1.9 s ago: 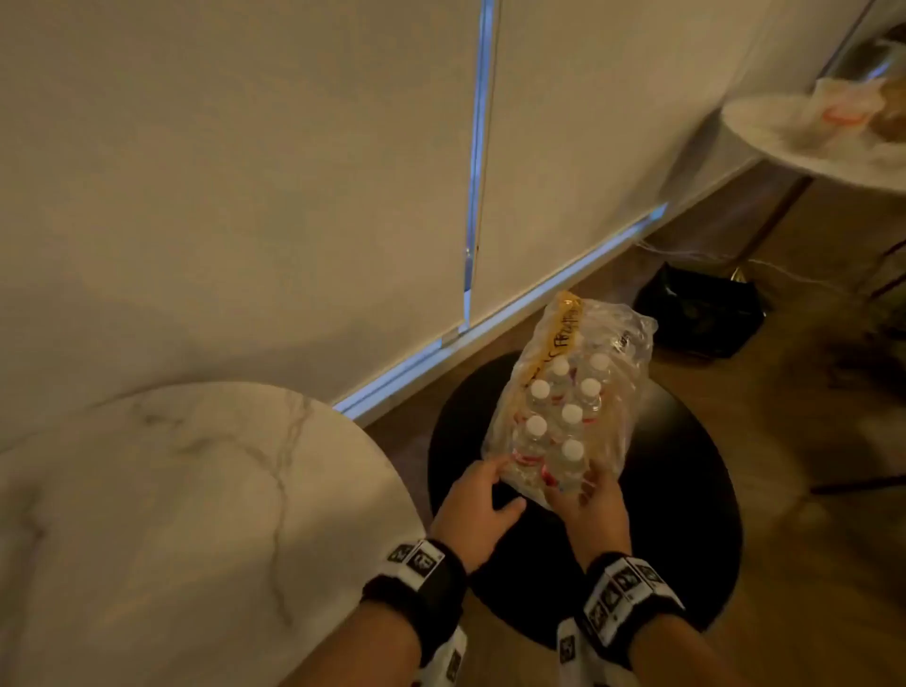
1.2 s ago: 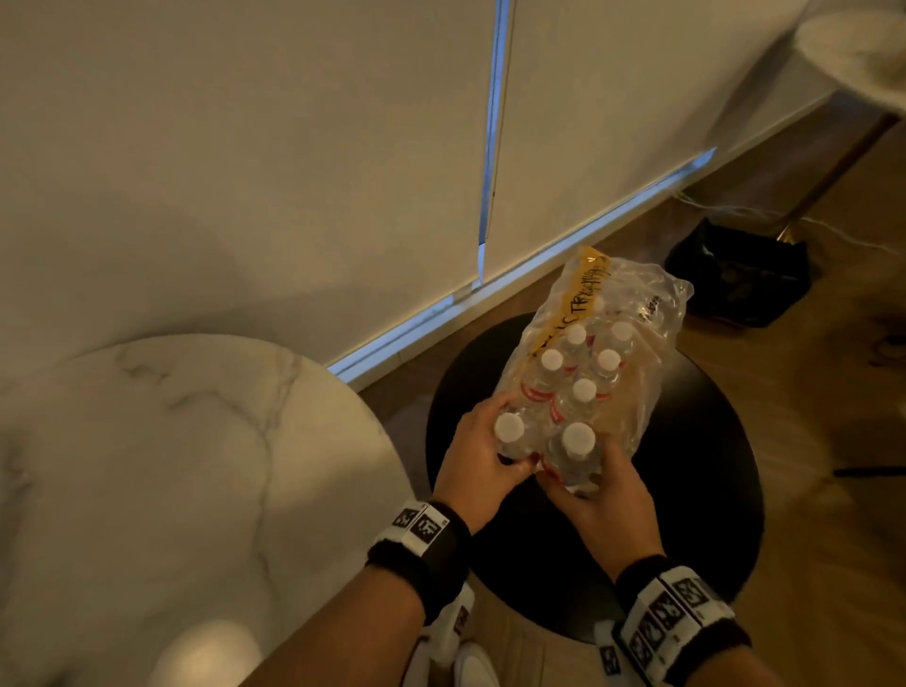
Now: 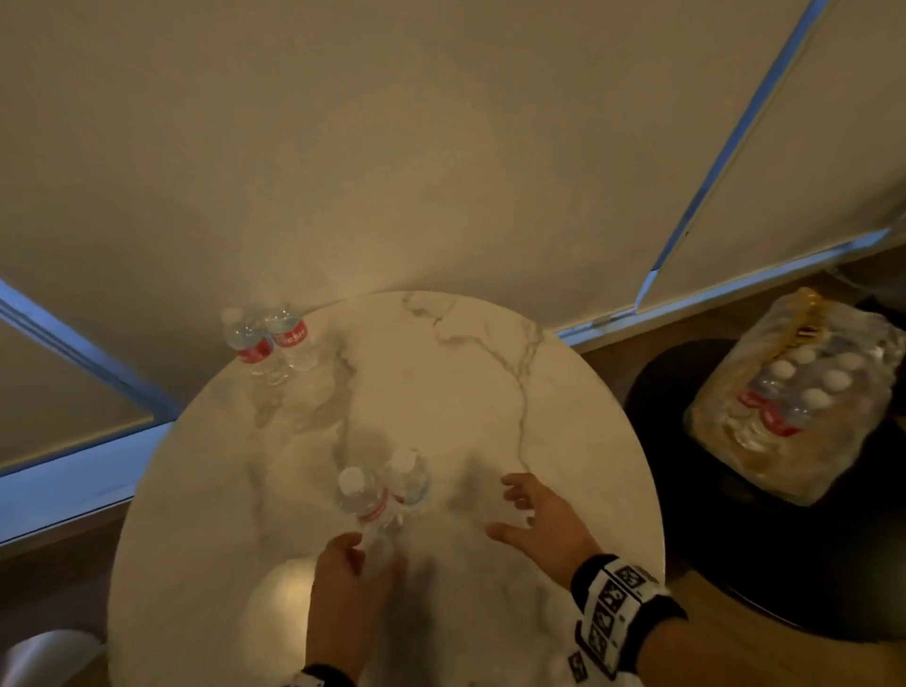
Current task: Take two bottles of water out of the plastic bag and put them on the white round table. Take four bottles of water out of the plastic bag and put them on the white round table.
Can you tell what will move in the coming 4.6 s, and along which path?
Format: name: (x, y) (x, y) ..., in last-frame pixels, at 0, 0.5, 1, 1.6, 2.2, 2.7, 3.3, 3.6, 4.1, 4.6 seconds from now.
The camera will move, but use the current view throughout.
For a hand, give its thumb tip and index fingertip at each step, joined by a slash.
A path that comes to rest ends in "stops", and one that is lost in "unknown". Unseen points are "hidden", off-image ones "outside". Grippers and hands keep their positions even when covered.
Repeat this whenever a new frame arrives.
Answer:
small water bottle with red label: (762, 390) (762, 390) (764, 389) (699, 463) (368, 552) stops
small water bottle with red label: (791, 414) (791, 414) (787, 420) (756, 472) (420, 530) stops
small water bottle with red label: (796, 365) (796, 365) (796, 365) (796, 365) (796, 365) (796, 365) (791, 372) (796, 374) (748, 421) (412, 629)
small water bottle with red label: (827, 390) (827, 390) (827, 390) (827, 390) (827, 390) (827, 390) (815, 398) (825, 400) (805, 445) (468, 601)
left hand: (407, 563)/(366, 540) (752, 475)/(748, 462) (777, 406)/(756, 360) (734, 490)/(691, 442) (402, 569)/(361, 538) unknown
right hand: (484, 529)/(498, 483) (800, 445)/(818, 443) (769, 421)/(785, 416) (735, 508)/(734, 464) (404, 575)/(417, 525) (634, 501)/(640, 511) (795, 406)/(815, 395) (797, 403)/(806, 397) (770, 464)/(773, 434) (459, 653)/(462, 592)

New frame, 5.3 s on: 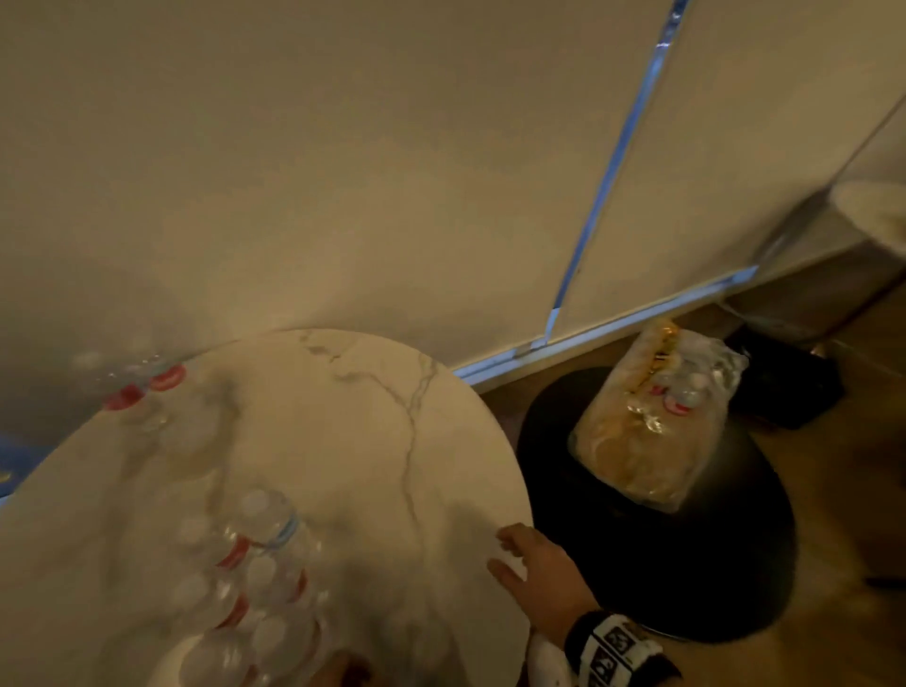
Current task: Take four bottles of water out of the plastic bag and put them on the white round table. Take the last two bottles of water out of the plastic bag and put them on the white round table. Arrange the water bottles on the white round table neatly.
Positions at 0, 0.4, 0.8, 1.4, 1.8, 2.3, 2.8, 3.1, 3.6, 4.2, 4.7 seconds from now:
small water bottle with red label: (219, 544) (219, 544) (219, 544) (219, 544) (219, 544) (219, 544) (219, 544) (230, 540) (218, 429) (220, 365) (209, 353)
small water bottle with red label: (272, 523) (272, 523) (272, 523) (272, 523) (272, 523) (272, 523) (272, 523) (277, 512) (259, 391) (243, 347) (241, 341)
small water bottle with red label: (657, 382) (657, 382) (662, 377) (643, 405) (464, 587) outside outside stops
small water bottle with red label: (685, 395) (685, 395) (691, 396) (696, 413) (526, 578) outside stops
right hand: (486, 559)/(492, 534) (662, 401)/(674, 405) (673, 391)/(684, 388) (677, 432)/(684, 399) (509, 634)/(499, 562) outside/(341, 684) (287, 499)/(300, 489) (234, 514)/(260, 483) (247, 364)/(225, 360) (238, 319)/(214, 320) (233, 418)/(220, 405)

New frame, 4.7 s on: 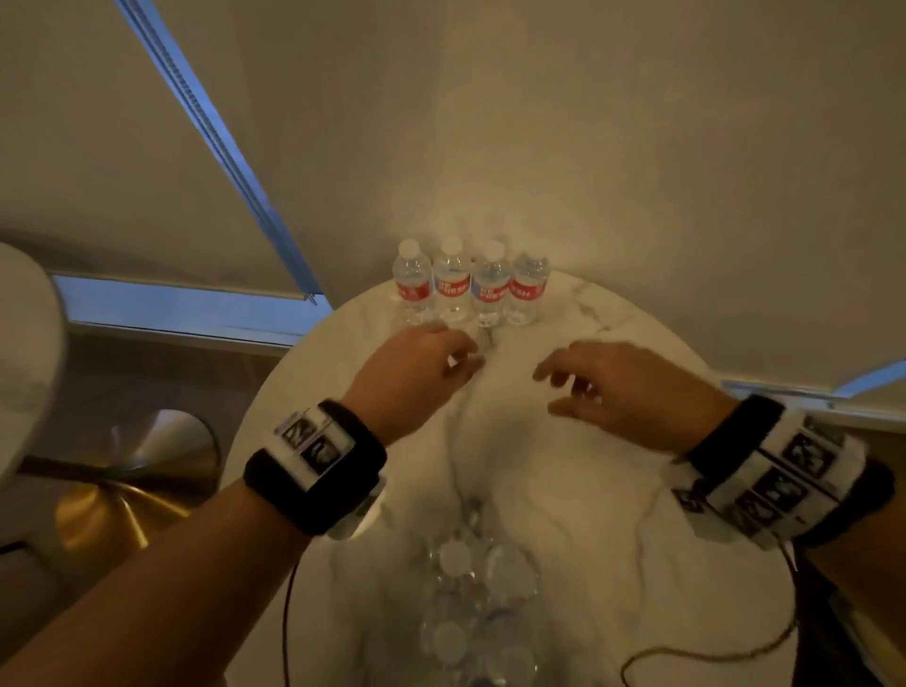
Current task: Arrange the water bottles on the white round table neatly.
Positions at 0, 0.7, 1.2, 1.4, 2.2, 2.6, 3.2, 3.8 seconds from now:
small water bottle with red label: (456, 564) (437, 455) (414, 321) (411, 318) (406, 307) stops
small water bottle with red label: (510, 574) (509, 453) (449, 321) (446, 316) stops
small water bottle with red label: (450, 640) (450, 640) (450, 640) (450, 640) (450, 640) (469, 569) (496, 327) (492, 319)
small water bottle with red label: (510, 662) (510, 662) (510, 662) (510, 662) (510, 662) (521, 574) (535, 328) (529, 320)
left hand: (481, 359)/(474, 356) (448, 453)/(447, 426) (408, 307)/(418, 288) (408, 300)/(416, 282) (459, 642)/(466, 605) (476, 577)/(484, 534) (497, 309)/(508, 293) (499, 348)/(496, 309)
right hand: (548, 409)/(534, 381) (502, 451)/(504, 422) (446, 310)/(441, 288) (442, 299)/(437, 277) (503, 680)/(491, 621) (529, 596)/(519, 556) (543, 311)/(532, 296) (555, 383)/(553, 341)

